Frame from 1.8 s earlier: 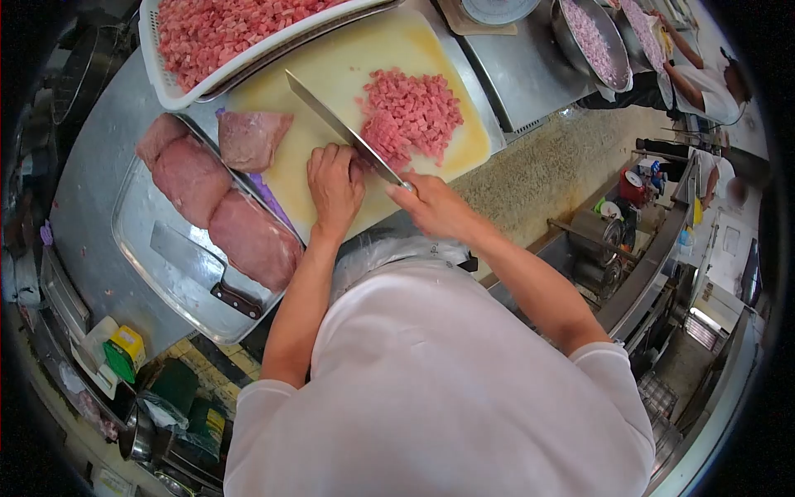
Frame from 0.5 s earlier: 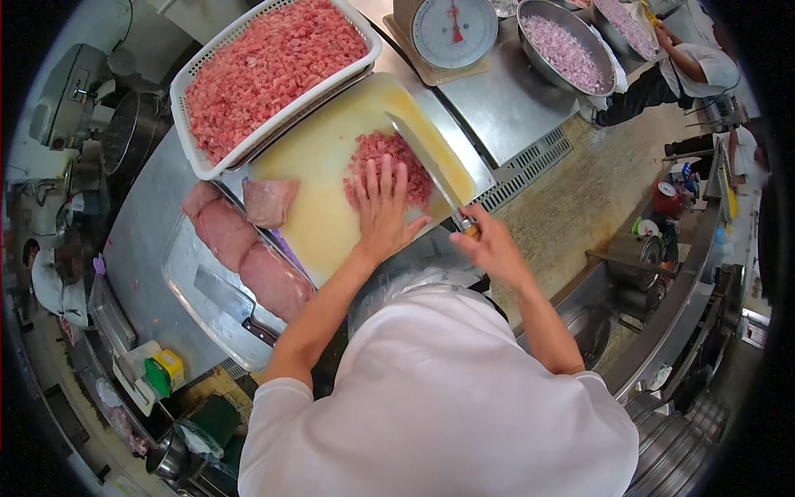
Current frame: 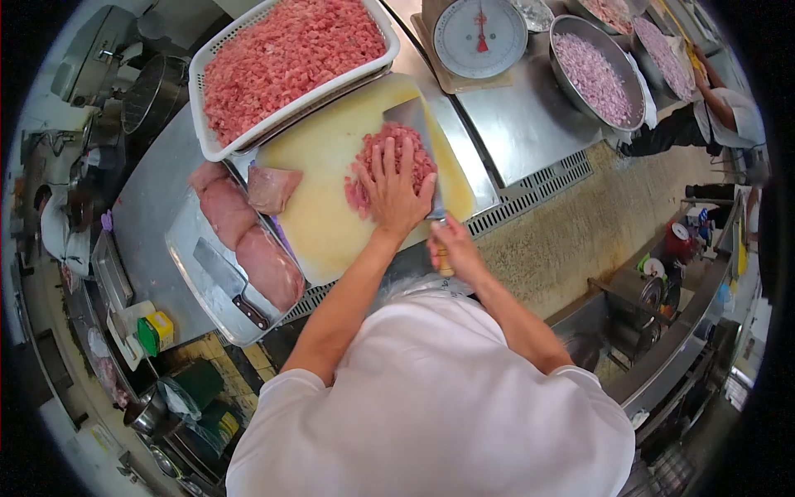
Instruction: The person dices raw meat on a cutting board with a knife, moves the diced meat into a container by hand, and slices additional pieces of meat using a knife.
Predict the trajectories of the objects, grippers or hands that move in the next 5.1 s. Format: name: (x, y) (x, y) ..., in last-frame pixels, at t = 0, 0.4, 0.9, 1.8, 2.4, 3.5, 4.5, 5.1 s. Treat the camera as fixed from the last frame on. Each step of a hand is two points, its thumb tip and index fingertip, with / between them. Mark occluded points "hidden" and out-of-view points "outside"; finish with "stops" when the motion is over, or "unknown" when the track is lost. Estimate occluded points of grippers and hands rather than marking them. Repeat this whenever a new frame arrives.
large cleaver with wooden handle: (422, 162) (420, 167) (376, 108) (427, 176) (355, 146) (386, 194) (436, 155) (432, 144)
pile of diced raw meat: (390, 168) (384, 166) (374, 192) (371, 187) (314, 142) hidden hidden hidden
left hand: (432, 177)/(406, 140) (420, 171)/(395, 139) (301, 26)/(286, 17) (411, 204)/(379, 167) (355, 131)/(326, 106) (363, 148)/(331, 140) (320, 41)/(308, 14) outside
right hand: (434, 222)/(431, 224) (439, 228)/(441, 240) (406, 172)/(403, 173) (449, 232)/(444, 227) (383, 219)/(380, 218) (410, 246)/(409, 238) (453, 215)/(452, 208) (452, 203)/(449, 198)

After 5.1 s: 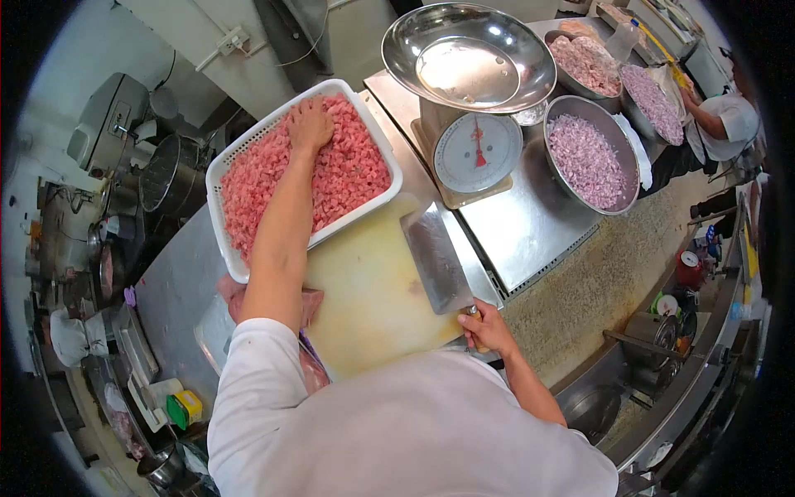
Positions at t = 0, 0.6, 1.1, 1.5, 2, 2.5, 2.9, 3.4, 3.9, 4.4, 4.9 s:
large cleaver with wooden handle: (439, 265) (441, 272) (420, 284) (408, 295) (403, 326) (394, 326) (397, 321) (406, 325) (421, 332) (416, 340) (388, 329)
wedge-shaped chunk of raw meat: (309, 303) (309, 303) (309, 303) (339, 309) (381, 319) stops
left hand: (331, 114)/(320, 96) (267, 163)/(269, 164) (256, 286)/(256, 282) (321, 301)/(314, 287) (321, 298)/(320, 291) (377, 273)/(365, 286) (366, 276)/(358, 278) (372, 297)/(377, 294) (383, 284)/(386, 277) (382, 282)/(377, 281) (358, 293)/(354, 291)
right hand: (459, 318)/(456, 312) (456, 322)/(456, 314) (447, 330)/(448, 322) (442, 328)/(445, 319) (447, 364)/(454, 349) (429, 361)/(439, 348) (426, 346)/(431, 334) (428, 348)/(436, 337) (460, 364)/(466, 350) (458, 374)/(463, 358) (424, 364)/(433, 353)

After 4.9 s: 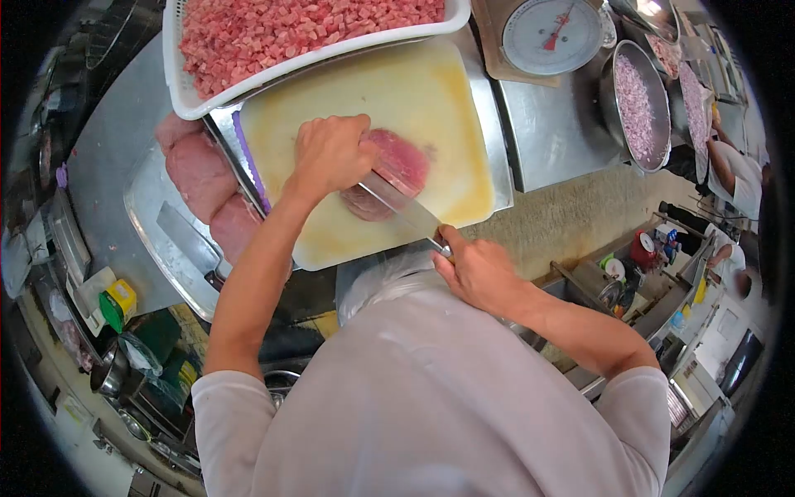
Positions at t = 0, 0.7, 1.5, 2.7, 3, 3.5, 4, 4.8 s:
large cleaver with wooden handle: (395, 201) (435, 219) (387, 204) (425, 231) (413, 224) (388, 208) (386, 178) (407, 206)
left hand: (364, 144)/(354, 141) (373, 133)/(369, 122) (353, 138)/(343, 138) (408, 125)/(387, 128) (379, 146)/(364, 154) (355, 142)/(343, 136) (384, 218)/(376, 195) (361, 209)/(355, 197)
right hand: (439, 259)/(448, 245) (490, 284)/(494, 266) (430, 258)/(438, 245) (469, 287)/(472, 264) (456, 279)/(461, 260) (422, 248)/(428, 233) (441, 223)/(444, 222) (456, 263)/(459, 245)

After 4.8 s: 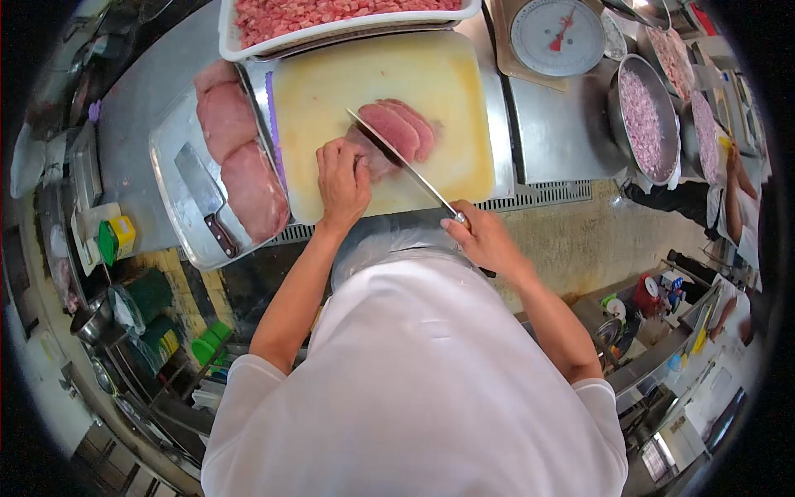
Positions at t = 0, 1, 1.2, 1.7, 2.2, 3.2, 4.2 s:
large cleaver with wooden handle: (406, 165) (359, 137) (372, 154) (393, 169) (389, 165) (372, 144) (360, 144)
wedge-shaped chunk of raw meat: (381, 142) (384, 141) (394, 160) (393, 154) stops
left hand: (363, 163)/(359, 150) (357, 152)/(356, 136) (376, 173)/(372, 150) (370, 164)/(371, 156) (375, 166)/(372, 155) (368, 172)/(366, 161) (369, 173)/(367, 164)
right hand: (446, 225)/(452, 215) (396, 185)/(414, 187) (410, 217)/(433, 217) (428, 229)/(446, 227) (429, 232)/(444, 230) (404, 206)/(417, 199) (385, 194)/(399, 184)

